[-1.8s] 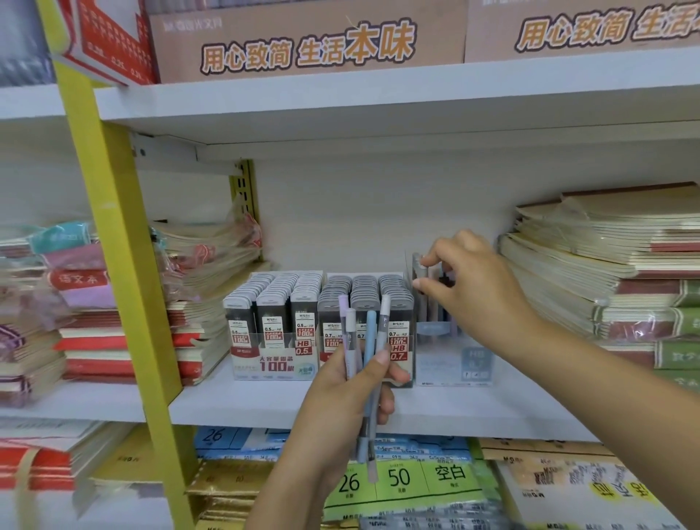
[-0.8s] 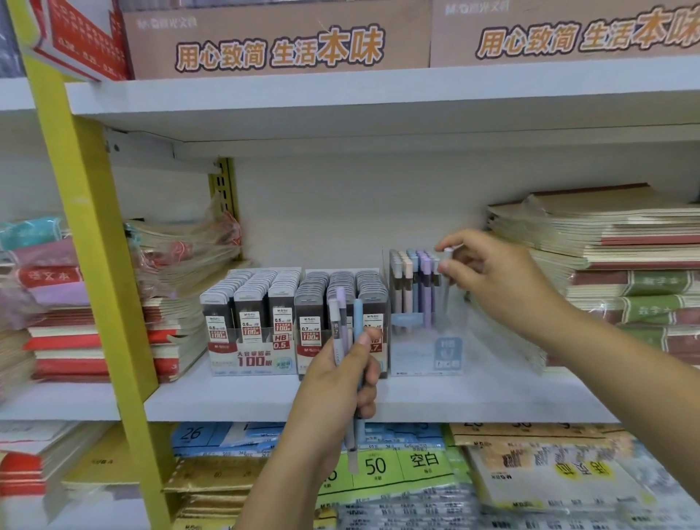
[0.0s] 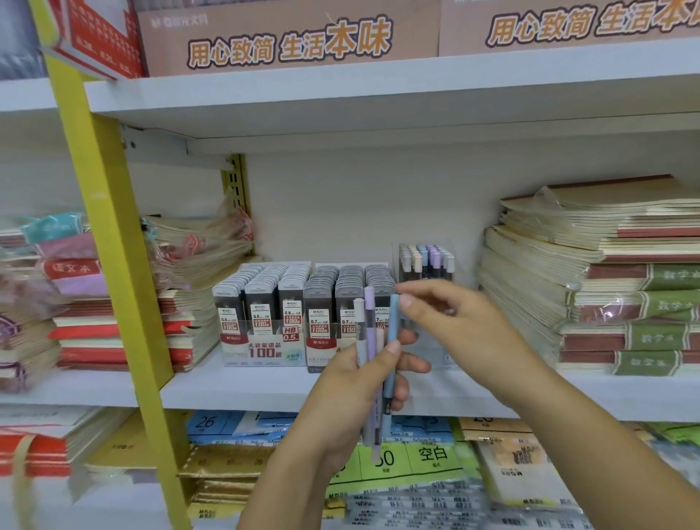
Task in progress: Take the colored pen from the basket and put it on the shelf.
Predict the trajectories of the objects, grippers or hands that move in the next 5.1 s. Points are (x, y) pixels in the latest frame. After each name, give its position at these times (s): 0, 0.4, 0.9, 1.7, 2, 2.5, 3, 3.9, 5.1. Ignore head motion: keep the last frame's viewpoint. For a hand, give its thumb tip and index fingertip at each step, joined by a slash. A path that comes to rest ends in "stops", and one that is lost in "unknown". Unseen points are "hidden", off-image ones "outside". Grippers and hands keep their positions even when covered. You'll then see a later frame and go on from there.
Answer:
light blue pen: (390, 355) (427, 324) (442, 373) (425, 281) (423, 284) (425, 281) (425, 281) hidden hidden
pale pink pen: hidden hidden hidden (345, 360) (357, 372) (374, 383) (411, 358) (423, 269) (418, 287)
purple pen: (371, 344) (338, 353) (341, 340) (337, 333) (345, 339) (366, 340) (326, 348) (341, 333) (473, 266)
white-capped pale pen: (362, 350) (328, 357) (333, 346) (327, 345) (334, 351) (348, 352) (317, 354) (328, 348) (355, 351)
left hand: (397, 339)/(415, 340) (380, 364)/(385, 356) (367, 329)/(383, 334) (348, 332)/(365, 324) (360, 339)/(379, 346) (381, 339)/(398, 339) (358, 348)/(363, 347) (345, 330)/(363, 331) (375, 338)/(388, 356)
right hand: (401, 300)/(393, 295) (445, 304)/(445, 288) (407, 339)/(395, 291) (425, 261)/(417, 241) (423, 269)/(424, 251) (376, 327)/(366, 321) (436, 347)/(425, 344) (416, 276)/(412, 235) (502, 233)/(493, 232)

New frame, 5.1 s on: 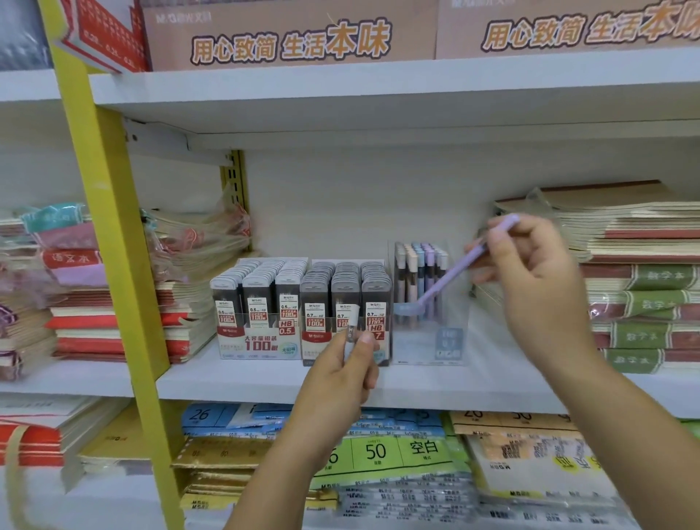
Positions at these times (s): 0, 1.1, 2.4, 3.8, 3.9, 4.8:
purple pen: (465, 262) (437, 286) (430, 288) hidden hidden hidden
white-capped pale pen: (350, 344) (359, 333) (457, 283) hidden hidden hidden
left hand: (370, 332)/(382, 349) (367, 330)/(383, 324) (391, 350)/(353, 281) outside outside outside
right hand: (493, 231)/(485, 230) (432, 266)/(442, 258) (462, 249)/(459, 248) outside outside outside

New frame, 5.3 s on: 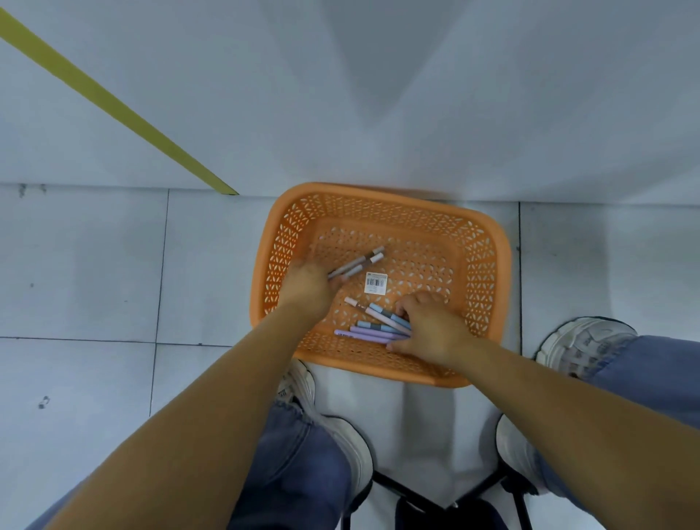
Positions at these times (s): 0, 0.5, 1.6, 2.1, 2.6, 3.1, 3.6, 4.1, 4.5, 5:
pale pink pen: (377, 316) (389, 279) hidden hidden hidden hidden hidden hidden hidden hidden
purple pen: (370, 338) (395, 301) hidden hidden hidden hidden hidden hidden hidden hidden
purple pen: (381, 333) (399, 298) hidden hidden hidden hidden hidden hidden hidden hidden
white-capped pale pen: (361, 266) (341, 273) hidden hidden hidden hidden hidden hidden hidden hidden
left hand: (340, 271)/(328, 279) (325, 281)/(327, 272) unknown
right hand: (387, 345)/(396, 313) (399, 312)/(410, 301) unknown

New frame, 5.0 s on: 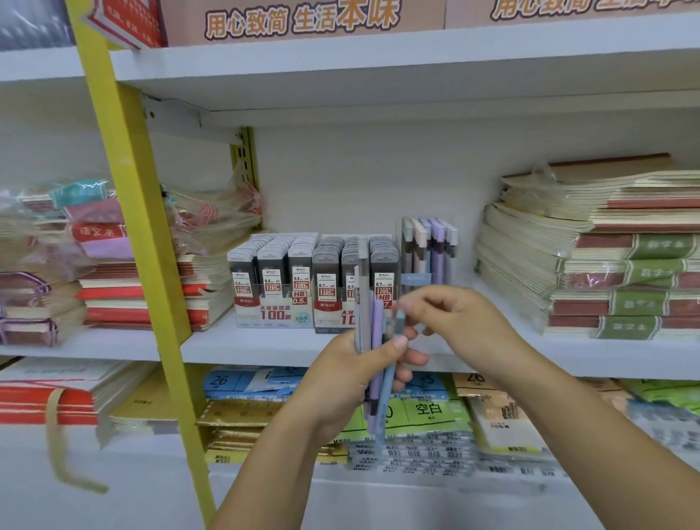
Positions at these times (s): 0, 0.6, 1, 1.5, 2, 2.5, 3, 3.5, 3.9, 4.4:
light blue pen: (390, 366) (464, 229) (439, 250) (430, 257) hidden hidden hidden hidden (432, 248) (432, 248)
grey pen: (364, 295) (363, 292) (352, 293) (351, 296) (384, 306) (460, 223) (405, 253) stops
purple pen: (376, 355) (371, 344) (368, 338) (371, 336) (390, 350) (367, 334) (357, 328) (360, 340) (393, 329) (389, 344)
light blue pen: hidden (366, 392) (361, 390) (363, 388) (355, 416) (353, 396) (348, 381) (351, 370) (356, 407) (346, 383)
purple pen: hidden hidden hidden hidden hidden (362, 317) (361, 327) (361, 337) (360, 346) (355, 343)
white-capped pale pen: hidden hidden (362, 307) (367, 310) (392, 327) (366, 301) (348, 308) (344, 309) (352, 327) (352, 308)
left hand: (404, 340)/(413, 341) (390, 322)/(395, 327) (383, 320)/(391, 326) (387, 322)/(395, 329) (408, 345)/(407, 358) (374, 323)/(385, 323) (365, 317)/(374, 331) (367, 317)/(381, 326) (378, 336)/(393, 346) (373, 319)/(381, 335)
right hand: (399, 297)/(392, 312) (471, 210)/(473, 199) (437, 233)/(440, 227) (432, 237)/(437, 224) (390, 271)/(383, 251) (478, 202)/(492, 185) (402, 237)/(408, 216) (400, 259)/(396, 256) (416, 270)/(409, 273) (385, 352)/(373, 333)

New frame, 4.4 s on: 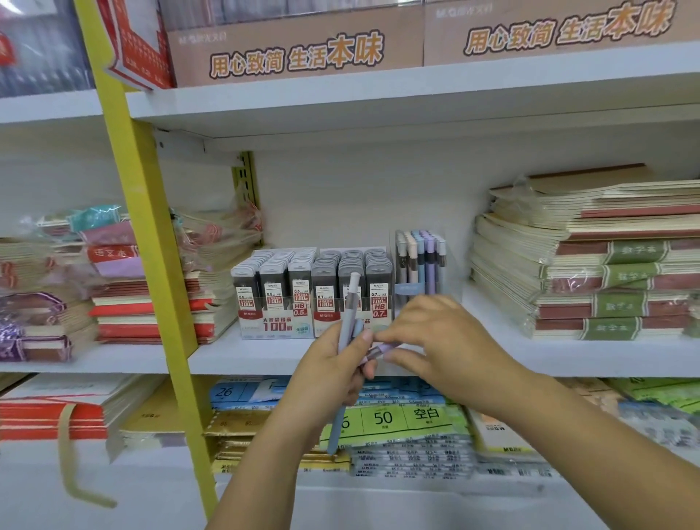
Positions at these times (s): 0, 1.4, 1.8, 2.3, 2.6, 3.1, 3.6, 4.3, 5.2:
purple pen: (383, 350) (431, 272) (430, 254) (430, 254) hidden hidden hidden hidden hidden
light blue pen: (345, 388) (364, 362) (366, 365) (451, 250) (432, 269) (421, 271) (421, 268) stops
purple pen: (352, 350) (352, 342) (358, 334) (356, 336) (355, 347) (354, 336) (350, 328) (382, 322) (454, 245)
white-capped pale pen: (349, 317) (344, 319) (347, 319) (349, 323) (354, 320) (345, 323) (341, 319) (374, 309) (344, 301)
left hand: (368, 327)/(376, 342) (364, 324)/(379, 314) (375, 325)/(398, 321) (370, 329)/(389, 330) (368, 326)/(378, 330) (357, 329)/(375, 330) (354, 325)/(374, 322) (386, 318)/(409, 323) (348, 311)/(369, 313)
right hand: (380, 357)/(369, 340) (431, 263)/(429, 231) (403, 281)/(395, 272) (490, 211)/(496, 208) (442, 248)/(444, 240) (426, 242)/(432, 235) (432, 245)/(426, 231) (385, 299)/(376, 292) (452, 235)/(476, 166)

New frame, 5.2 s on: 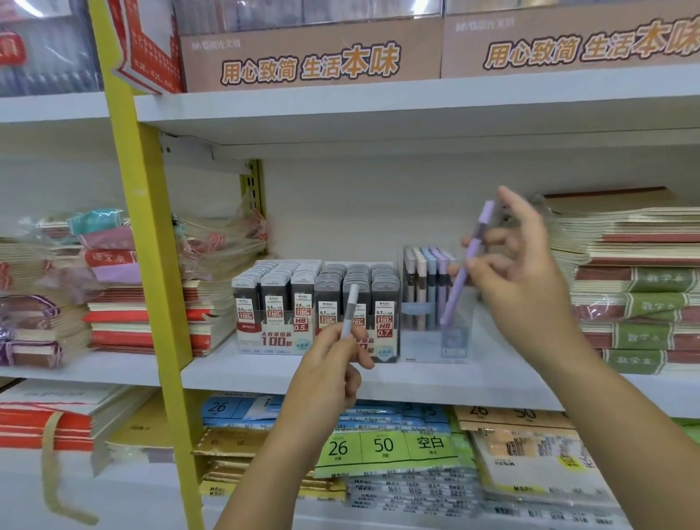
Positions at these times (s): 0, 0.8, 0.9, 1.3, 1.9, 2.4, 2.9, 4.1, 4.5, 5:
purple pen: (467, 264) (450, 290) (444, 294) (443, 294) (443, 294) (443, 294) (443, 294) (443, 294) hidden hidden
white-capped pale pen: (348, 319) (363, 329) (365, 327) (395, 318) (476, 275) (467, 283) (463, 284) (458, 290) hidden hidden
left hand: (351, 330)/(374, 334) (365, 340)/(382, 330) (365, 342)/(383, 331) (388, 344)/(407, 330) (425, 363)/(417, 315) (425, 368)/(418, 322) (423, 369)/(417, 321) (422, 365)/(414, 315) (369, 319)/(359, 255) (335, 306)/(318, 246)
right hand: (465, 254)/(493, 183) (444, 285)/(447, 248) (442, 288)/(441, 255) (403, 297)/(394, 272) (484, 256)/(476, 235) (465, 267)/(461, 240) (464, 259)/(462, 242) (452, 288)/(454, 256) (401, 318)/(414, 232) (357, 297)/(366, 228)

